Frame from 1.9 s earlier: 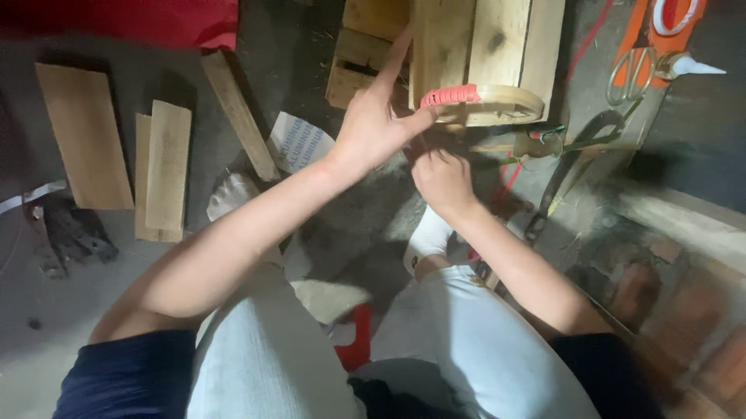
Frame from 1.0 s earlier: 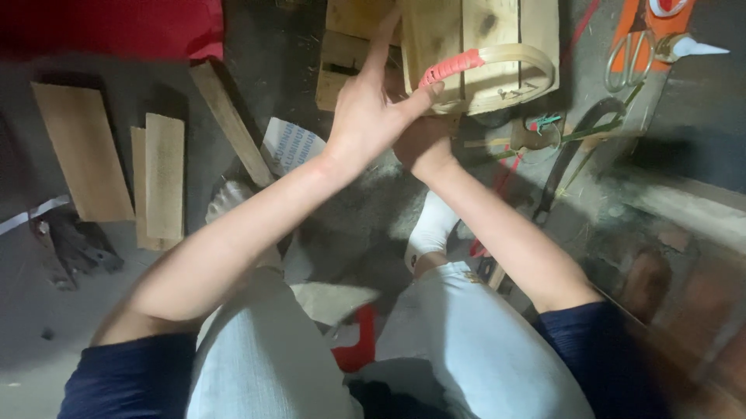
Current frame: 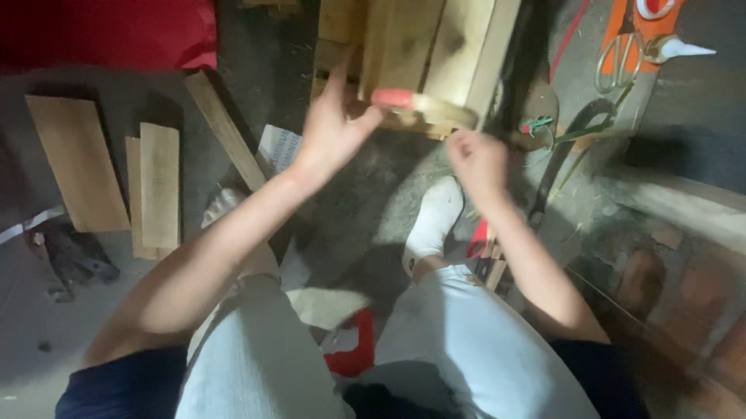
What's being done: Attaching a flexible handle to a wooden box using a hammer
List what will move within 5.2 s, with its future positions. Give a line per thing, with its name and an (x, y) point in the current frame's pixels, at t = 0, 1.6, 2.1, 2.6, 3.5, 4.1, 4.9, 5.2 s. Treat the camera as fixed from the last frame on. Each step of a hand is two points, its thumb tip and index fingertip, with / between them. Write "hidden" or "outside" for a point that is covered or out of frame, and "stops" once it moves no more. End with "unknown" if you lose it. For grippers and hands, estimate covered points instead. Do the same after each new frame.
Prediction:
wooden slat box with red-wrapped hoop handles: (437, 56) (445, 55) (445, 55) (445, 55) (445, 55) (452, 45) (452, 40) (442, 44)
left hand: (381, 109)/(350, 48) (446, 62)/(455, 80) unknown
right hand: (454, 139)/(449, 145) (488, 134)/(493, 121) (490, 143)/(508, 120) (497, 119)/(498, 115) (496, 126)/(501, 112) (511, 119)/(506, 118) (501, 99)/(498, 93) (496, 101)/(491, 93)

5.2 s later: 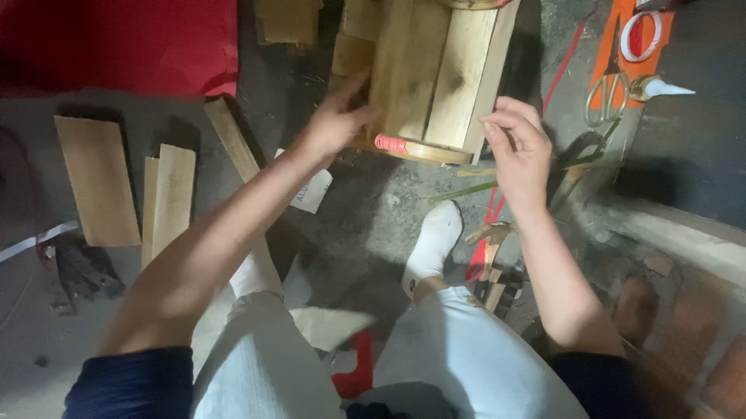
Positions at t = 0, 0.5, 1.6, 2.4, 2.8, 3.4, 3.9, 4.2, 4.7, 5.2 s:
left hand: (382, 107)/(380, 68) (394, 104)/(390, 65) (386, 114)/(365, 87) (395, 118)/(383, 96) (385, 117)/(379, 118) (394, 121)/(381, 114) (378, 129)/(369, 111) (366, 145)/(357, 105) (383, 160)/(373, 109) (386, 157)/(378, 111)
right hand: (488, 126)/(483, 119) (504, 119)/(500, 115) (459, 184)/(450, 175) (419, 154)/(416, 172) (416, 146)/(409, 152) (418, 148)/(417, 140) (403, 197)/(402, 193) (394, 210)/(395, 208) (439, 160)/(439, 174) (446, 158)/(437, 164)

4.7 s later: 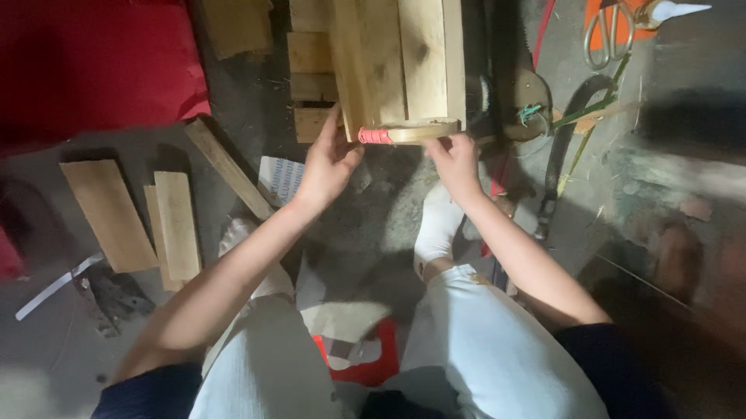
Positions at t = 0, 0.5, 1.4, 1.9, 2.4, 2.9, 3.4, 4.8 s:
claw hammer with wooden handle: hidden hidden hidden hidden hidden hidden (512, 231) (434, 160)
left hand: (360, 150)/(340, 100) (362, 147)/(346, 102) (364, 144)/(328, 87) (379, 141)/(328, 71) (375, 141)/(335, 78) (377, 135)/(329, 74) (374, 138)/(323, 82) (358, 138)/(352, 126)
right hand: (423, 138)/(426, 153) (429, 136)/(422, 144) (430, 136)/(421, 148) (433, 138)/(423, 150) (433, 140)/(427, 151) (432, 138)/(443, 122) (510, 206)/(507, 221) (428, 174)/(438, 147)

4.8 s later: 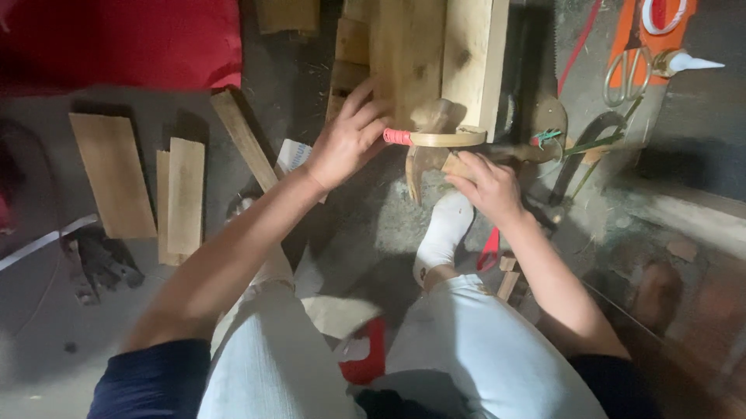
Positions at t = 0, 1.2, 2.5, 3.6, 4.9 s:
wooden slat box with red-wrapped hoop handles: (438, 63) (442, 67) (456, 61) (453, 70) hidden
claw hammer with wooden handle: (459, 168) (465, 170) (521, 246) (503, 251) (503, 251)
left hand: (391, 134)/(389, 121) (393, 132)/(388, 121) (400, 127)/(399, 122) outside (364, 183)/(354, 149)
right hand: (448, 180)/(462, 155) (456, 177)/(474, 155) (514, 244)/(517, 253) (500, 149)/(493, 150) unknown

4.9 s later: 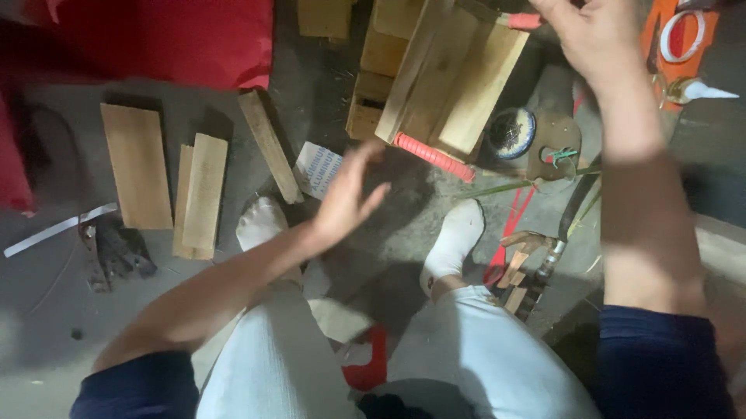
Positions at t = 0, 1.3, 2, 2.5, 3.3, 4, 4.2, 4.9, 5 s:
left hand: (388, 188)/(381, 154) (413, 150)/(398, 90) (409, 149)/(390, 88) (410, 150)/(393, 91) (398, 148)/(396, 109) (403, 144)/(399, 109) (408, 144)/(404, 107) (423, 148)/(420, 107) (425, 150)/(419, 107)

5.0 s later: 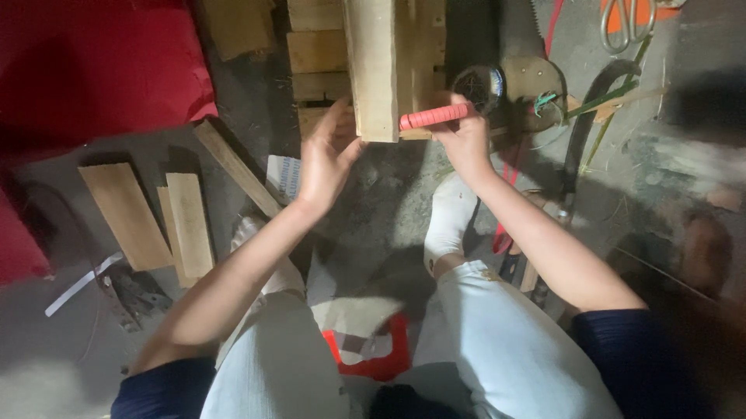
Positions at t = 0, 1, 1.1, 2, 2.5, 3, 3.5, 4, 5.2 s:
left hand: (370, 140)/(348, 99) (366, 132)/(355, 99) (365, 134)/(356, 101) (362, 136)/(354, 101) (363, 178)/(361, 154) (395, 172)/(395, 163) (398, 166)/(403, 147) (399, 171)/(401, 151) (398, 156)/(401, 145)
right hand: (429, 121)/(434, 108) (423, 124)/(432, 110) (422, 124)/(435, 111) (429, 113)/(433, 101) (427, 123)/(433, 115) (421, 118)/(433, 100) (427, 151)/(445, 141) (400, 187)/(406, 188) (416, 127)/(421, 137)

